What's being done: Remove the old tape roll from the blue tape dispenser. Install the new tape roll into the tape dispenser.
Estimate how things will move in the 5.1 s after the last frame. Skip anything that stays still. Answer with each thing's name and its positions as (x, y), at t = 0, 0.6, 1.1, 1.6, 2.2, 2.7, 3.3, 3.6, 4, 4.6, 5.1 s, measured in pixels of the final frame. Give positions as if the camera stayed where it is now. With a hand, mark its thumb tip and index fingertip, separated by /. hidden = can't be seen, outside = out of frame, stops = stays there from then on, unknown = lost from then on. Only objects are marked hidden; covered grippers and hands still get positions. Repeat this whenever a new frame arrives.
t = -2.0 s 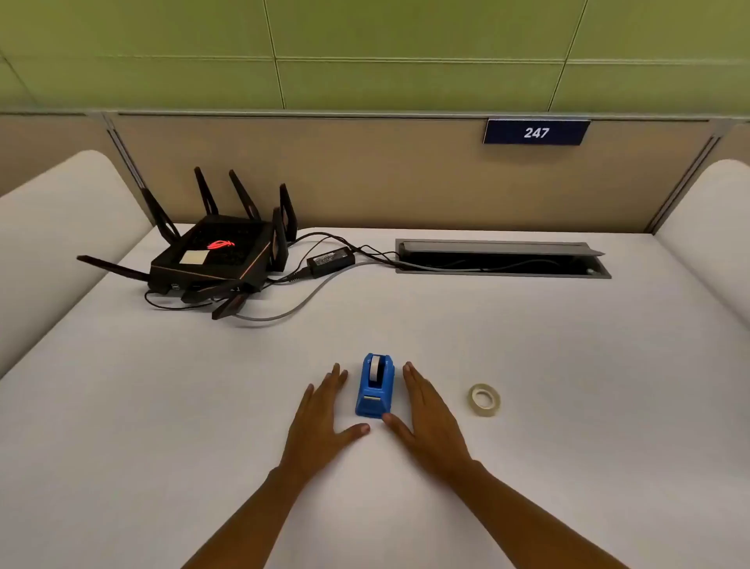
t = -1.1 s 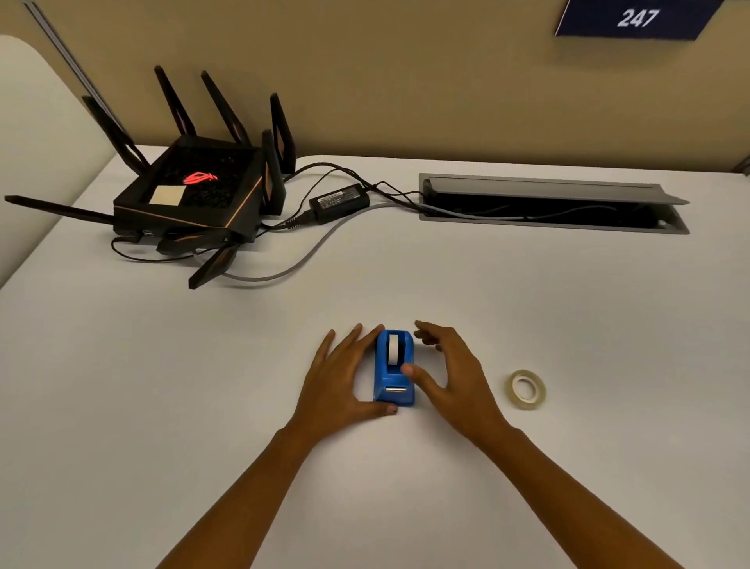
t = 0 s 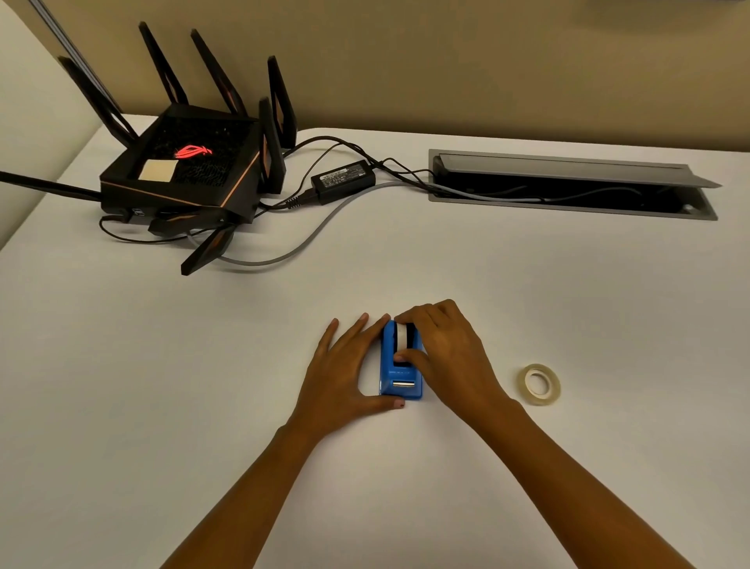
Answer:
nearly empty white tape roll: (402, 337) (410, 333) (418, 369) (420, 396) (422, 408) (443, 418) (439, 409) (459, 423) (606, 391) (626, 422) (626, 422)
black tape spindle hub: hidden (413, 334) (419, 367) (425, 390) (427, 398) (460, 383) (433, 395) (440, 403) (423, 410) (425, 413) (425, 425)
left hand: (409, 397)/(389, 320) (408, 399)/(389, 321) (412, 383)/(406, 345) (431, 410)/(412, 368) (422, 408)/(420, 374) (449, 413)/(444, 370) (441, 408)/(430, 372) (435, 407)/(439, 376) (412, 408)/(435, 389) (421, 411)/(430, 387) (418, 420)/(428, 398)
right hand: (396, 348)/(405, 318) (405, 345)/(411, 313) (415, 384)/(416, 344) (433, 404)/(429, 370) (433, 417)/(432, 383) (460, 404)/(469, 377) (436, 431)/(450, 367) (448, 428)/(442, 376) (586, 403)/(599, 361) (587, 414)/(595, 366) (554, 412)/(520, 369)

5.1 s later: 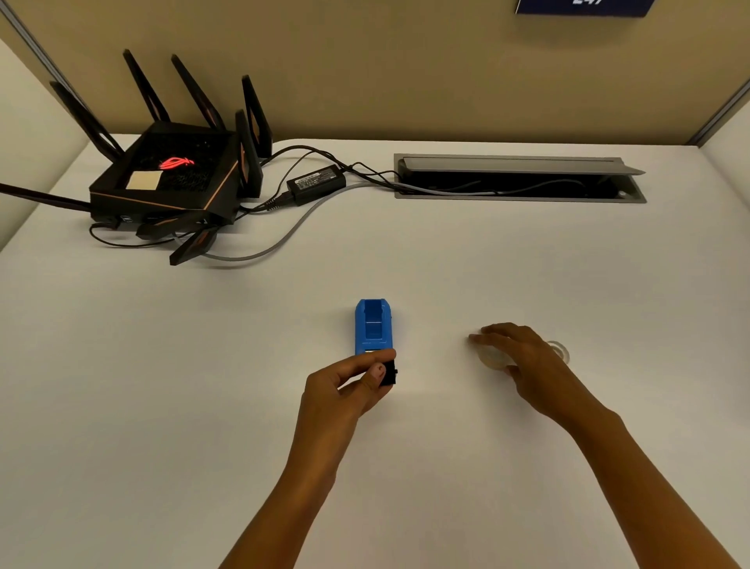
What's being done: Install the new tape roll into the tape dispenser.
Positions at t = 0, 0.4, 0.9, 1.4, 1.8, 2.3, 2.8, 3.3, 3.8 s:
black tape spindle hub: (388, 372) (391, 378) (399, 383) (409, 386) (411, 388) (404, 377) (410, 376) stops
full yellowish clear tape roll: (493, 353) (491, 340) (463, 367) (442, 383) (440, 385) (444, 372) (422, 381) (417, 387) (420, 381)
left hand: (382, 368)/(389, 349) (387, 371)/(395, 353) (394, 374)/(402, 356) (407, 376)/(417, 359) (409, 379)/(416, 359) (406, 377)/(407, 351) (407, 378)/(403, 353) (405, 379)/(402, 359) (409, 379)/(406, 359)
right hand: (510, 371)/(477, 335) (481, 351)/(493, 319) (468, 355)/(464, 338) (455, 362)/(440, 351) (438, 389)/(443, 351) (450, 392)/(449, 372) (422, 406)/(427, 390) (413, 418)/(415, 349) (420, 409)/(419, 350)

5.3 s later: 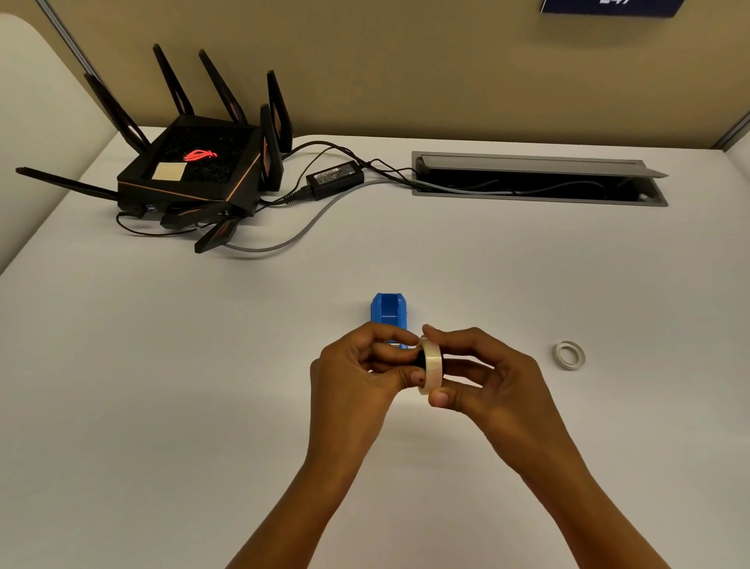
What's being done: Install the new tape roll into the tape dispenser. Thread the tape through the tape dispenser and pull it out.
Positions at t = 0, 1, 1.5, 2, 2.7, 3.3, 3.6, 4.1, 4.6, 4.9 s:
black tape spindle hub: (428, 364) (428, 344) (421, 342) (424, 325) (392, 302) (391, 308) stops
full yellowish clear tape roll: (431, 365) (429, 344) (421, 343) (427, 324) (392, 298) (389, 305) stops
left hand: (426, 364)/(421, 346) (424, 349)/(414, 319) (418, 349)/(406, 317) (385, 324)/(387, 301) (401, 351)/(373, 289) (399, 353)/(378, 295) (400, 353)/(379, 294) (401, 350)/(381, 294) (389, 319)/(373, 277) (395, 314)/(384, 279)
right hand: (425, 400)/(426, 343) (425, 377)/(436, 351) (419, 374)/(430, 345) (423, 347)/(435, 296) (390, 313)/(394, 285) (391, 320)/(390, 296) (391, 314)/(390, 291) (392, 313)/(396, 282) (394, 306)/(398, 278) (385, 294)/(388, 280)

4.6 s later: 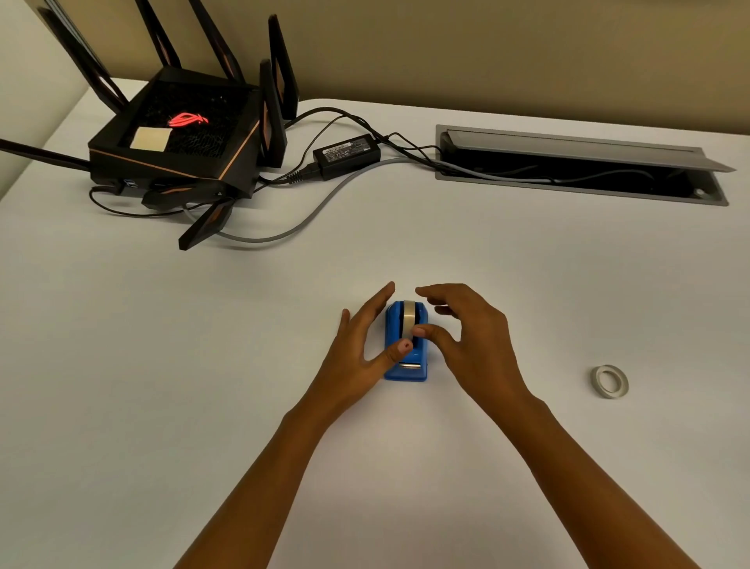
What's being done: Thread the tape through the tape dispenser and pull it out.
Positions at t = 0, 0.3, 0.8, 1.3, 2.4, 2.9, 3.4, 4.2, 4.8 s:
left hand: (411, 339)/(393, 285) (416, 329)/(403, 286) (419, 332)/(404, 291) (417, 334)/(401, 292) (414, 337)/(404, 298) (404, 340)/(402, 298) (399, 339)/(399, 298) (407, 315)/(407, 299) (403, 311)/(404, 298)
right hand: (417, 321)/(422, 288) (406, 308)/(410, 289) (411, 300)/(414, 303) (416, 312)/(414, 310) (424, 324)/(420, 320) unknown

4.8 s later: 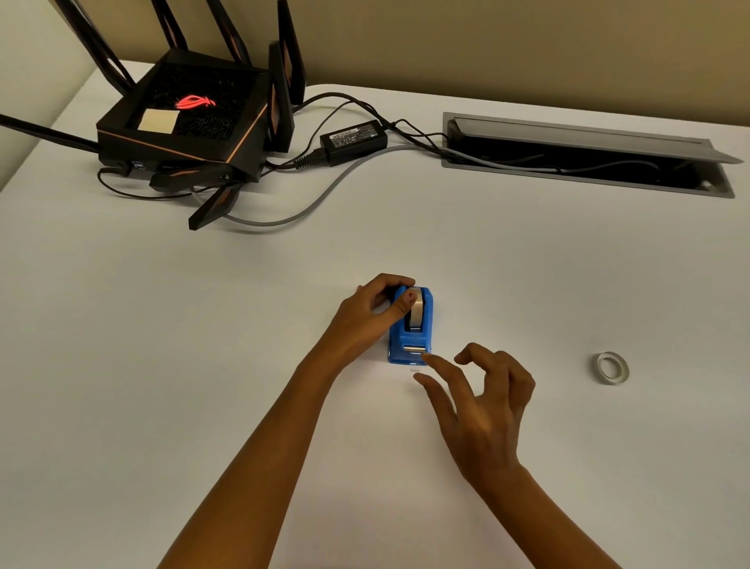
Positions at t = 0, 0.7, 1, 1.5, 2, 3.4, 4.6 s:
left hand: (409, 294)/(410, 283) (415, 292)/(412, 282) (413, 286)/(408, 280) (412, 285)/(410, 280) (412, 286)/(411, 280) (420, 282)/(416, 279) (386, 289)/(394, 283)
right hand: (424, 368)/(438, 350) (422, 371)/(434, 367) (422, 362)/(430, 353) (419, 356)/(429, 349) (417, 362)/(429, 343) (402, 353)/(450, 293) (443, 376)/(471, 335)

